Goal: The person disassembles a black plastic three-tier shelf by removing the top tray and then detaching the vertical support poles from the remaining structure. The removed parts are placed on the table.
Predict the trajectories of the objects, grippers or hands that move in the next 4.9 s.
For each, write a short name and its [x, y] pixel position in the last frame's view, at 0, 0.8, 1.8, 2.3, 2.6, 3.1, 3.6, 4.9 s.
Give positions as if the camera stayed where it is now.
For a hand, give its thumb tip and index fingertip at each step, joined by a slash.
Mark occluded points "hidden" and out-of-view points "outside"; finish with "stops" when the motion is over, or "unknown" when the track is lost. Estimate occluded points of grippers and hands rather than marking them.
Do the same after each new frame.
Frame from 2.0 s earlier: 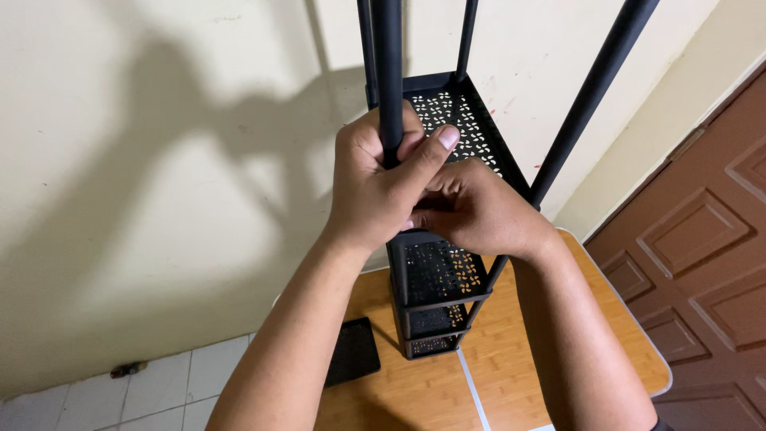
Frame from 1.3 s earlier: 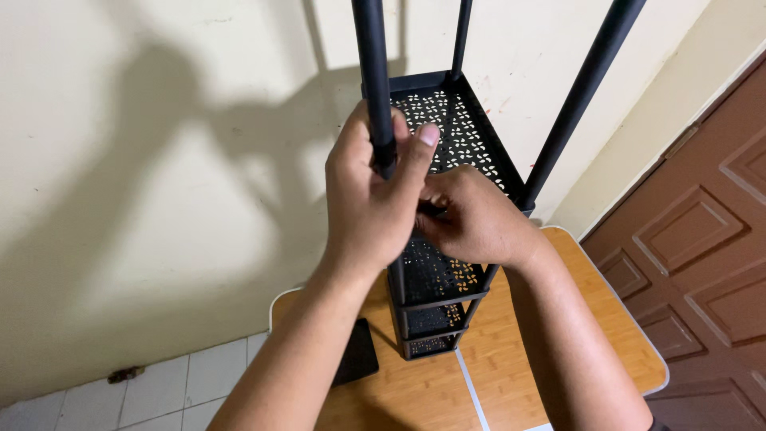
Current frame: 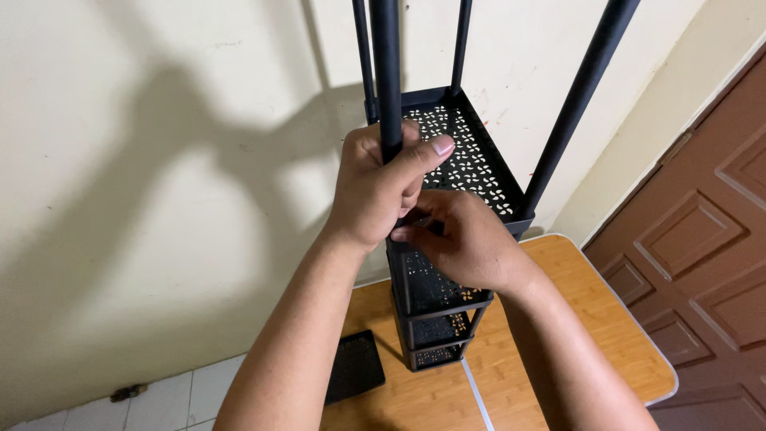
black plastic pole: [388, 96] [396, 110] [393, 111] [402, 105] [403, 107] [400, 105] [402, 102] [393, 109]
left hand: [443, 141]/[401, 185] [408, 152]/[426, 129] [448, 174]/[389, 185] [429, 162]/[413, 152] [423, 166]/[416, 138] [428, 182]/[416, 151] [423, 184]/[403, 177] [418, 192]/[413, 169]
right hand: [403, 236]/[392, 218] [396, 240]/[398, 210] [400, 244]/[393, 219] [416, 237]/[399, 214] [411, 234]/[397, 209] [404, 235]/[407, 213] [407, 231]/[410, 219] [404, 233]/[397, 211]

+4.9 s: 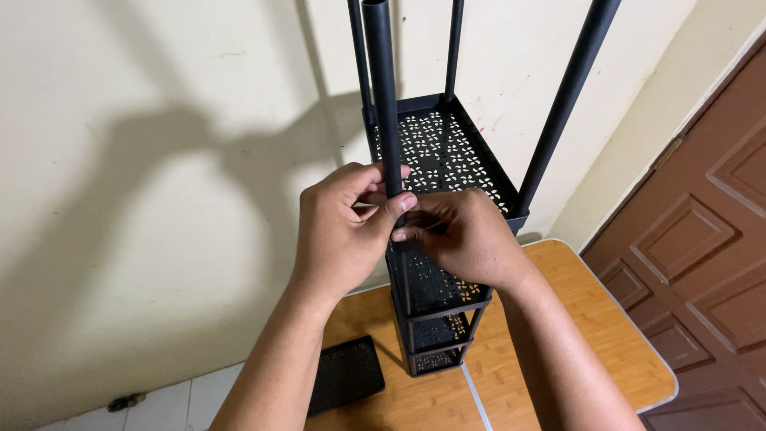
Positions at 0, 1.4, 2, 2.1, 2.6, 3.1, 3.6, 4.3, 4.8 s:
left hand: [412, 195]/[407, 173] [410, 200]/[396, 189] [419, 206]/[399, 190] [418, 203]/[402, 193] [412, 202]/[405, 187] [414, 200]/[394, 187] [409, 198]/[404, 179] [406, 200]/[396, 187] [413, 209]/[389, 191]

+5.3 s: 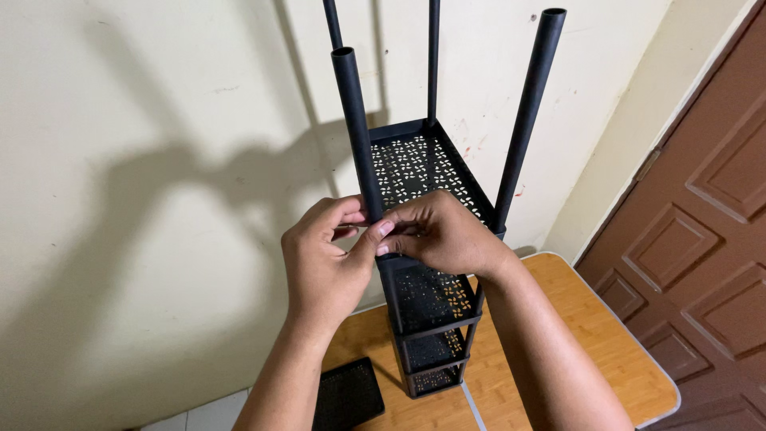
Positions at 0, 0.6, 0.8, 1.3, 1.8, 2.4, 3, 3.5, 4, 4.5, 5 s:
black plastic pole: [361, 150] [352, 155] [355, 153] [352, 156] [353, 151] [360, 150] [357, 152] [361, 146] [333, 142] [309, 195] [287, 232]
left hand: [388, 222]/[375, 207] [386, 221]/[369, 207] [386, 220]/[376, 204] [386, 222]/[365, 210] [384, 224]/[372, 201] [381, 223]/[373, 201] [387, 225]/[372, 209] [386, 221]/[378, 198] [382, 203]/[372, 183] [263, 204]/[250, 185] [193, 263]/[215, 255]
right hand: [382, 248]/[373, 233] [378, 253]/[368, 242] [376, 254]/[366, 235] [380, 255]/[373, 244] [378, 257]/[362, 231] [381, 255]/[371, 233] [380, 250]/[368, 237] [382, 249]/[363, 235] [383, 234]/[374, 220] [412, 198]/[408, 179] [383, 212]/[378, 198]

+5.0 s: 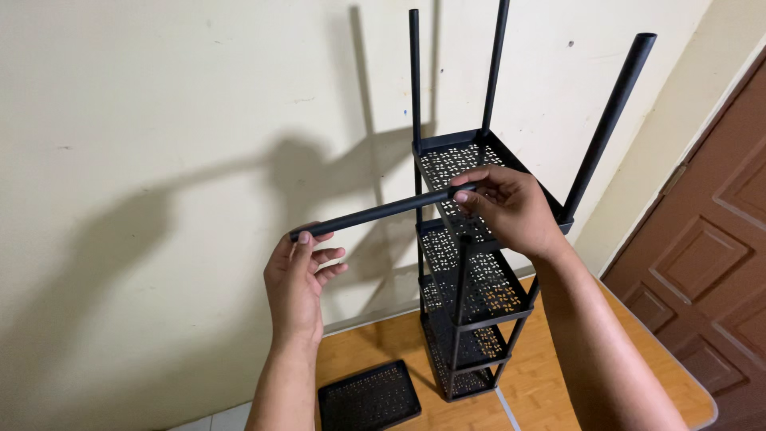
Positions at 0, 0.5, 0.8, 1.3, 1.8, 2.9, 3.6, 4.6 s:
black plastic pole: [381, 212] [342, 250] [348, 290] [344, 330] [346, 341] [353, 359] [361, 383] [386, 430]
left hand: [306, 234]/[318, 230] [255, 281]/[249, 274] [263, 316]/[260, 318] [274, 359]/[264, 351] [280, 369]/[273, 370] [249, 381]/[250, 379] [280, 405]/[276, 395] outside/[326, 421]
right hand: [461, 198]/[455, 186] [412, 235]/[409, 226] [417, 268]/[418, 260] [416, 302]/[411, 303] [420, 303]/[416, 307] [395, 352]/[394, 336] [398, 364]/[399, 350] [409, 398]/[406, 385]

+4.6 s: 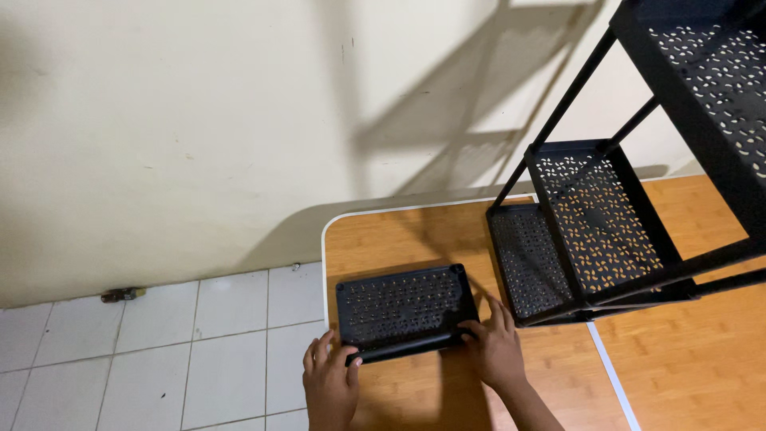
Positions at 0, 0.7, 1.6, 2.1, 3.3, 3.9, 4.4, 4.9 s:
black plastic tiered shelf: [602, 224] [602, 224] [602, 224] [602, 224] [589, 247] [585, 250] [589, 256] [598, 250]
left hand: [358, 362]/[352, 348] [362, 359]/[353, 337] [370, 362]/[357, 321] [379, 402]/[363, 339] outside outside outside outside
right hand: [464, 337]/[462, 320] [465, 340]/[470, 322] [508, 360]/[515, 326] outside/[652, 415] outside outside outside outside

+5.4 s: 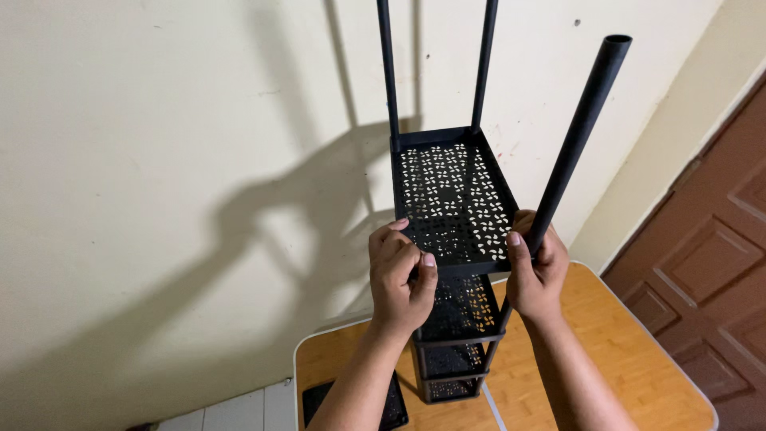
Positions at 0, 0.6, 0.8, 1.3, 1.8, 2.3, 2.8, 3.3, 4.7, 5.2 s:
black plastic tiered shelf: [456, 304] [470, 299] [475, 299] [473, 299] [471, 298] [470, 301] [469, 299] [468, 302] stops
black plastic pole: [572, 146] [572, 146] [572, 146] [572, 146] [566, 152] [565, 158] [557, 152] [551, 155] [561, 143] [559, 150]
left hand: [432, 252]/[424, 278] [433, 249]/[436, 263] [434, 245]/[436, 259] [426, 247]/[427, 260] [441, 240]/[439, 246] [556, 225]/[571, 205] [554, 225]/[567, 205] [552, 235]/[561, 220] [556, 234]/[559, 218] [560, 238]/[556, 227]
right hand: [513, 231]/[517, 250] [521, 234]/[530, 245] [525, 239]/[536, 251] [527, 233]/[531, 235] [551, 232]/[523, 233] [517, 243]/[512, 232] [526, 251]/[515, 233] [525, 249]/[519, 236] [523, 248]/[530, 237] [524, 248]/[524, 243]

